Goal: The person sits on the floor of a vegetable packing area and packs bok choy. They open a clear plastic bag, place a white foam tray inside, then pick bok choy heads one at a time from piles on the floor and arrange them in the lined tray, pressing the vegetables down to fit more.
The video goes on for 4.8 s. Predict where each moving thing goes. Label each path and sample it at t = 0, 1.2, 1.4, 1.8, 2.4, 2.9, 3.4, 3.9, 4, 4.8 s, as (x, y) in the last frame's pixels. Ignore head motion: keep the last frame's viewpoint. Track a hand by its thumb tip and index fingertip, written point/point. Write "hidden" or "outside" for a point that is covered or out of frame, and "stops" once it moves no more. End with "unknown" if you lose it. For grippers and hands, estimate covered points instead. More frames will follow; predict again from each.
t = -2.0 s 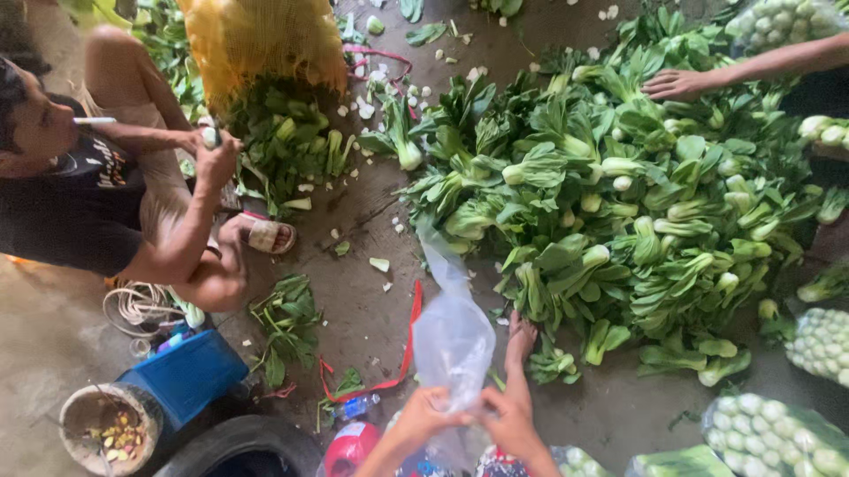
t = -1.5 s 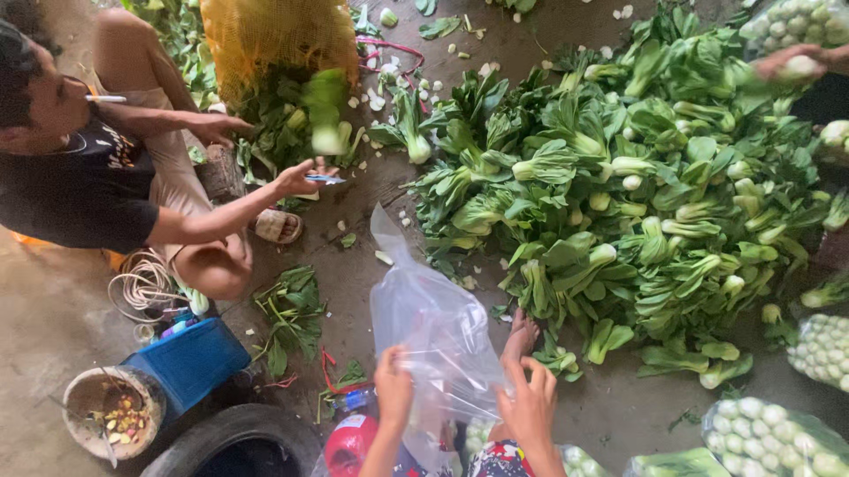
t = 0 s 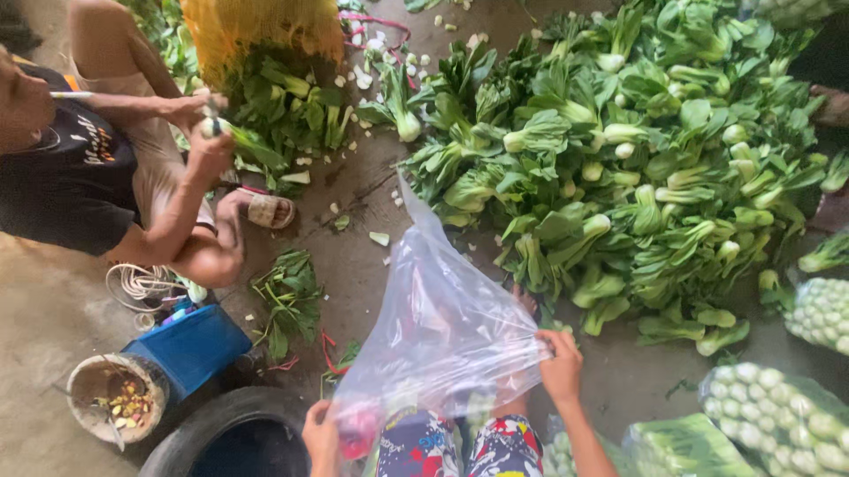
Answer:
clear plastic bag: (435, 325) (456, 340) (460, 350) (484, 353) (502, 377) (511, 375) (500, 374) (494, 389) (501, 404) (508, 367)
left hand: (335, 396)/(329, 393) (354, 390)/(338, 382) (352, 382)/(337, 379) (391, 381)/(400, 378) (407, 397)/(394, 393) (429, 401)/(431, 386) (399, 397)/(390, 380) (405, 384)/(411, 378) (401, 381)/(408, 375) (414, 389)/(421, 383)
right hand: (550, 351)/(541, 328) (580, 382)/(586, 352) (575, 398)/(576, 381) (582, 397)/(580, 369) (599, 396)/(617, 364) (617, 377)/(608, 371) (595, 401)/(610, 378) (589, 393)/(586, 375) (607, 395)/(600, 379) (602, 390)/(608, 375)

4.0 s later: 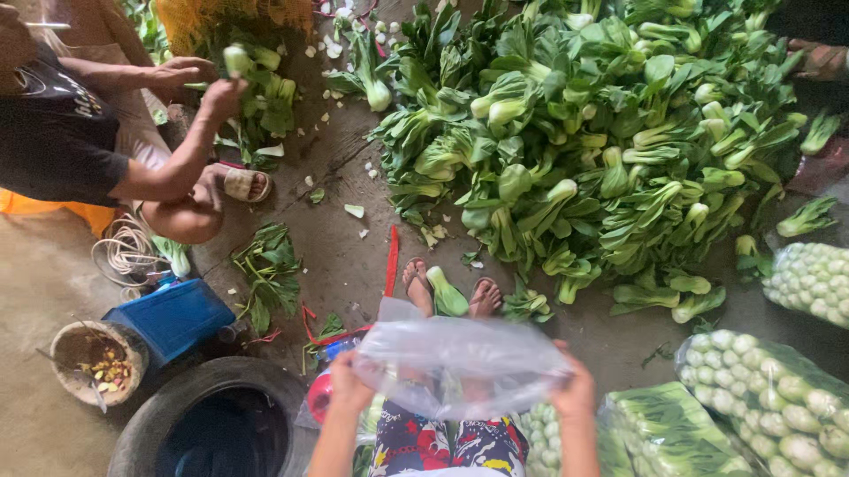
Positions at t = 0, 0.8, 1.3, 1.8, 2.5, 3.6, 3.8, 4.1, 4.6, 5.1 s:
clear plastic bag: (458, 360) (466, 326) (471, 337) (455, 311) (407, 312) (396, 300) (413, 305) (423, 302) (460, 334) (450, 281)
left hand: (359, 339)/(368, 333) (373, 347)/(382, 342) (380, 355)/(373, 344) (349, 330)/(352, 321) (309, 313)/(301, 300) (313, 302)/(310, 293) (317, 304)/(307, 292) (329, 302)/(327, 292) (358, 317)/(355, 303) (351, 263)/(340, 259)
right hand: (561, 350)/(557, 336) (558, 347)/(566, 332) (575, 347)/(601, 317) (555, 342)/(572, 327) (510, 327)/(526, 308) (498, 302)/(518, 272) (522, 312)/(524, 297) (522, 322)/(548, 307) (565, 347)/(581, 326) (544, 314)/(552, 302)

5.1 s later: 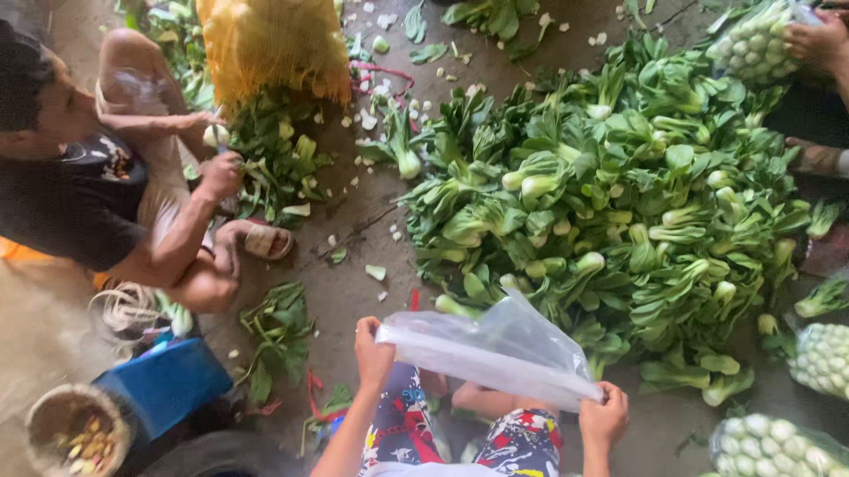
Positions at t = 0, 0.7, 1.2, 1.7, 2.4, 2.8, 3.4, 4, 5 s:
clear plastic bag: (491, 352) (484, 302) (483, 311) (485, 306) (484, 317) (486, 312) (483, 320) (494, 318) (489, 330)
left hand: (387, 329)/(376, 325) (411, 281)/(414, 279) (415, 293)/(415, 278) (407, 289)/(406, 280) (407, 290)/(402, 278) (402, 290)/(399, 278) (411, 294)/(417, 292) (409, 285)/(402, 290) (406, 295)/(399, 279)
right hand: (590, 392)/(598, 379) (552, 329)/(571, 310) (564, 330)/(580, 316) (563, 337)/(575, 331) (567, 331)/(585, 318) (571, 324)/(585, 319) (559, 324)/(571, 312) (580, 330)/(590, 323) (592, 347)/(591, 325)

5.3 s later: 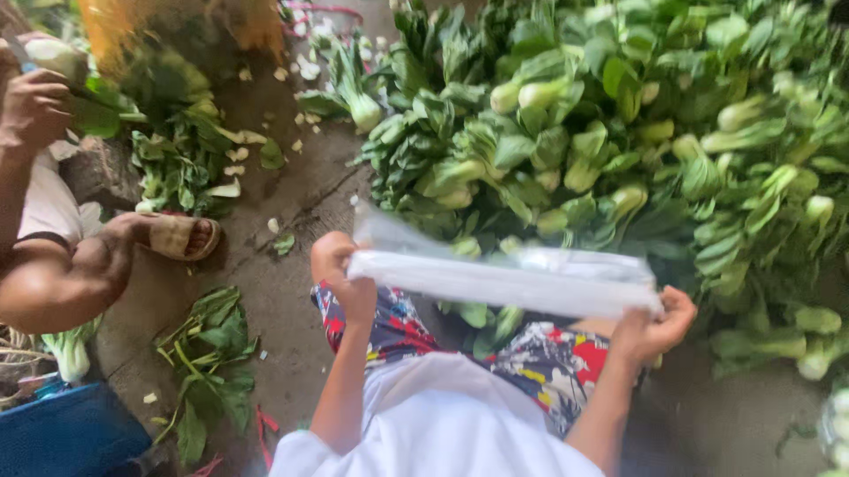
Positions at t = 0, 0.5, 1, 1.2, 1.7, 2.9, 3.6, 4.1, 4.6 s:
clear plastic bag: (504, 276) (504, 271) (509, 293) (501, 289) (492, 311) (529, 252) (481, 286) (488, 318) (480, 320)
left hand: (363, 251)/(348, 244) (375, 256)/(385, 248) (375, 271)/(359, 262) (363, 254)/(349, 266) (364, 273)/(376, 274) (397, 230)/(391, 222) (376, 264)/(370, 252) (390, 304)/(384, 294) (387, 315)/(383, 301)
right hand: (648, 302)/(666, 290) (628, 285)/(643, 268) (652, 306)/(674, 304) (647, 317)/(653, 304) (632, 295)/(637, 297) (654, 285)/(664, 288) (590, 307)/(594, 293) (588, 329)/(596, 317) (551, 328)/(569, 312)

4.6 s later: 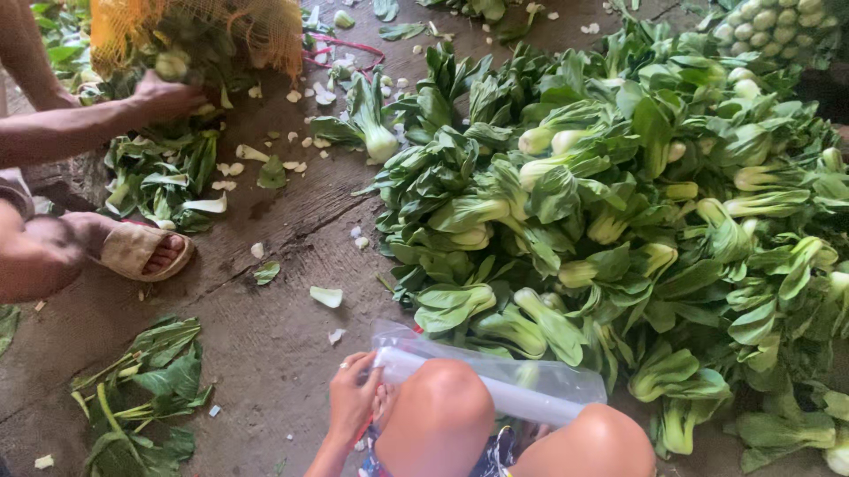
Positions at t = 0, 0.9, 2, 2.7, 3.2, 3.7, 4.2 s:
clear plastic bag: (494, 382) (524, 370) (415, 399) (394, 391) (430, 390) stops
small bok choy head: (509, 399) (509, 399) (509, 399) (513, 420) hidden hidden hidden
bunch of loose bok choy: (504, 318) (504, 318) (504, 318) (504, 318) (504, 318) (507, 336) (521, 253)
left hand: (380, 369)/(376, 352) (388, 336)/(384, 315) (306, 366)/(304, 345) (334, 310)/(340, 293) (452, 377)/(489, 322) (451, 368)/(471, 333) (481, 259)/(475, 232)
right hand: (579, 396)/(601, 377) (615, 405)/(651, 406) (524, 432)/(529, 411) (505, 412)/(527, 385) (507, 368)/(509, 303) (503, 384)/(519, 340) (616, 327)/(624, 310)

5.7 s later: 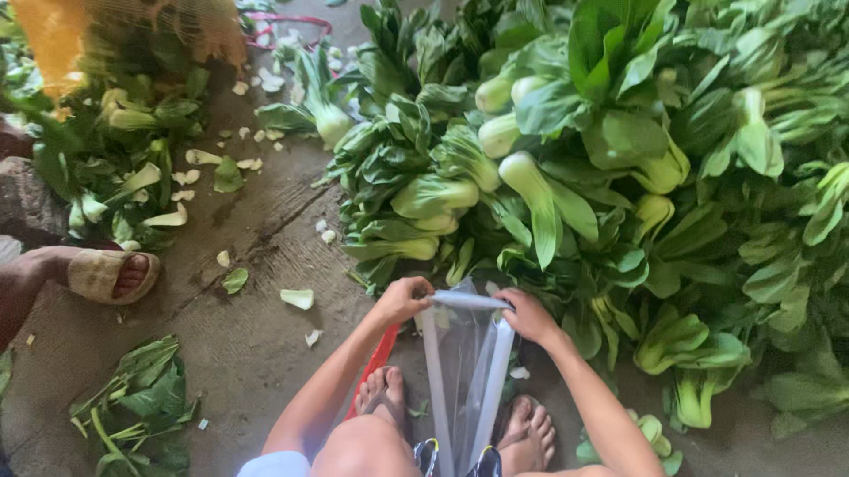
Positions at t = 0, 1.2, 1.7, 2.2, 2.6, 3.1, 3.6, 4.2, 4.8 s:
clear plastic bag: (464, 364) (429, 344) (435, 343) (446, 353) stops
large bok choy head: (539, 195) (539, 195) (539, 195) (539, 195) (531, 182) (611, 249) (604, 331) (499, 312) (532, 341)
pair of bok choy heads: (432, 207) (432, 207) (432, 207) (432, 207) (432, 207) (438, 205) (386, 235) (409, 322) (455, 349)
left hand: (441, 301)/(440, 286) (387, 433)/(377, 434) (391, 455)/(382, 456) (400, 364)/(390, 355) (456, 259)/(448, 211) (413, 255)/(436, 196) (388, 276)/(393, 206) (382, 314)/(422, 296) (431, 330)/(449, 305)
right hand: (494, 305)/(482, 287) (447, 404)/(451, 382) (491, 409)/(492, 402) (522, 411)/(544, 399) (509, 198)/(540, 154) (596, 258)/(650, 224) (646, 337)/(645, 286) (520, 304)/(508, 275) (529, 320)/(530, 283)

